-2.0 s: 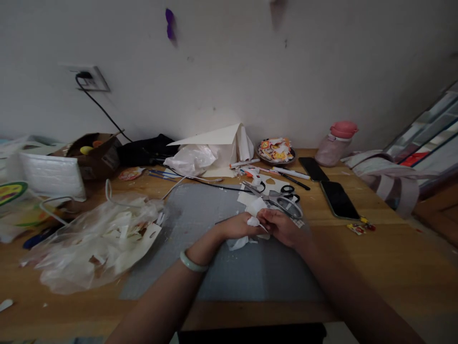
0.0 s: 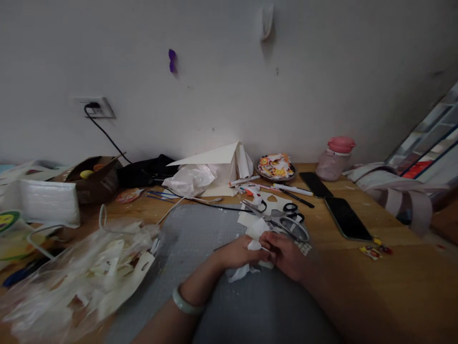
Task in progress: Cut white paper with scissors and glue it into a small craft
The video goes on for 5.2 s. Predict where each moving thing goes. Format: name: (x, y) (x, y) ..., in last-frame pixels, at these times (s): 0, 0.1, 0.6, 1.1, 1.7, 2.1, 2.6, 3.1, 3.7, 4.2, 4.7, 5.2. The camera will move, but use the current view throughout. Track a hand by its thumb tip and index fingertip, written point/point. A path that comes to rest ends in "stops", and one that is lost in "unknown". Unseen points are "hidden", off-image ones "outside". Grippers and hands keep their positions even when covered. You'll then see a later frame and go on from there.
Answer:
crumpled white tissue paper: (254, 247) (254, 248) (256, 251) (257, 253) (255, 253) (255, 250) (255, 250) (257, 255) (254, 257) (258, 253) stops
right hand: (264, 237)/(267, 250) (263, 236)/(267, 249) (262, 240)/(266, 251) (257, 247)/(262, 254) (253, 251)/(263, 255) (259, 241)/(265, 249) (264, 236)/(268, 249) (254, 251)/(264, 256) (252, 254)/(263, 257) (265, 236)/(270, 248) (255, 248)/(263, 251) (264, 238)/(268, 247)

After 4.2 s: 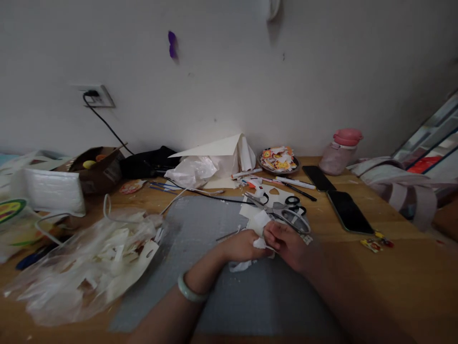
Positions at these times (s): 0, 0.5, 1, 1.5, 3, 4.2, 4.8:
crumpled white tissue paper: (259, 244) (258, 243) (259, 242) (256, 246) (255, 224) (253, 226) (254, 228)
left hand: (271, 254)/(262, 259) (269, 252)/(258, 257) (271, 253)/(262, 258) (267, 255)/(265, 258) (257, 231)/(255, 215) (259, 231)/(259, 226) (262, 234)/(261, 229)
right hand: (267, 227)/(271, 239) (257, 238)/(264, 241) (266, 228)/(270, 238) (257, 245)/(265, 249) (265, 229)/(263, 231) (266, 224)/(264, 220) (265, 229)/(261, 224)

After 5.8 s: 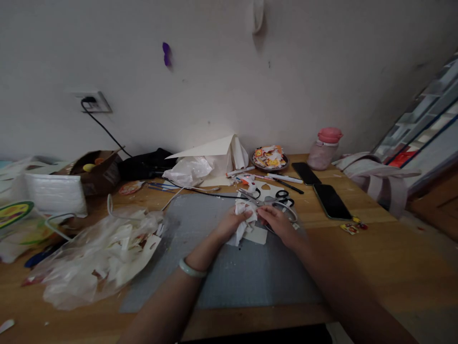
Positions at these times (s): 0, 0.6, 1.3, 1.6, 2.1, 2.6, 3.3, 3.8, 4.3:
crumpled white tissue paper: (245, 216) (245, 216) (245, 216) (246, 215) (245, 217) (247, 213) (248, 219) (249, 223) (250, 226)
left hand: (255, 212)/(252, 214) (256, 213)/(252, 213) (257, 216)/(252, 215) (257, 216)/(252, 215) (257, 215)/(252, 214) (253, 208)/(249, 210) (256, 221)/(254, 223) (258, 226)/(255, 228) (256, 229)/(253, 231)
right hand: (257, 210)/(257, 214) (257, 214)/(254, 216) (255, 218)/(252, 219) (256, 214)/(253, 217) (255, 217)/(249, 214) (259, 214)/(257, 212) (255, 217)/(253, 212) (255, 214)/(257, 223) (252, 223)/(256, 228)

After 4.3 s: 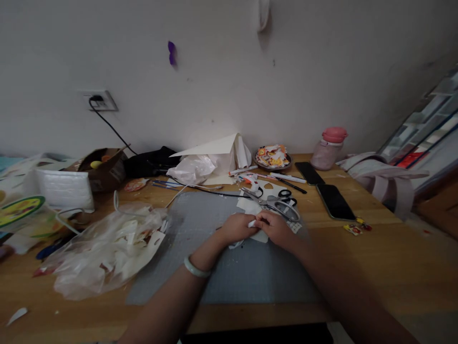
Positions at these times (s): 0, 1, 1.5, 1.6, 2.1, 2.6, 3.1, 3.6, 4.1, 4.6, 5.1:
left hand: (258, 227)/(255, 229) (259, 218)/(261, 224) (258, 217)/(256, 226) (258, 217)/(257, 225) (258, 218)/(259, 227) (260, 225)/(262, 227) (259, 221)/(259, 230) (259, 220)/(259, 231) (259, 226)/(251, 233) (259, 225)/(251, 232) (259, 222)/(251, 231)
right hand: (254, 222)/(258, 227) (256, 216)/(257, 223) (261, 207)/(262, 216) (257, 210)/(262, 219) (255, 216)/(260, 226) (259, 210)/(260, 219) (257, 215)/(258, 219) (264, 213)/(255, 220) (262, 223)/(261, 225) stops

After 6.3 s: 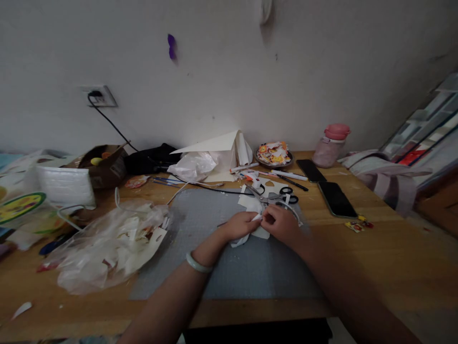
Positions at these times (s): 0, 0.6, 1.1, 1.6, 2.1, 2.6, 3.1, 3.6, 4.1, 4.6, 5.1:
right hand: (265, 220)/(266, 222) (264, 217)/(260, 218) (267, 218)/(267, 220) (262, 218)/(261, 221) (272, 212)/(274, 214) (263, 219)/(260, 220) (265, 221)/(266, 222) (266, 220)/(263, 222) (273, 212)/(273, 213) (267, 222)/(263, 224) (267, 220)/(266, 223)

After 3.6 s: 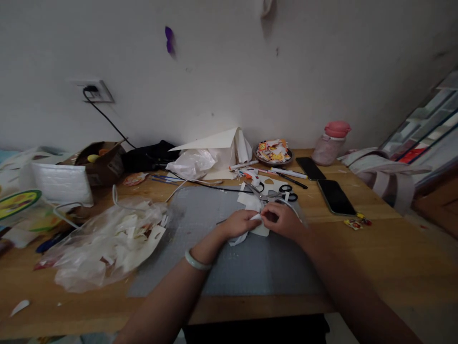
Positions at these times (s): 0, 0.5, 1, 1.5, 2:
right hand: (265, 218)/(263, 219) (272, 210)/(273, 211) (266, 220)/(263, 221) (266, 218)/(266, 220) (263, 214)/(261, 217)

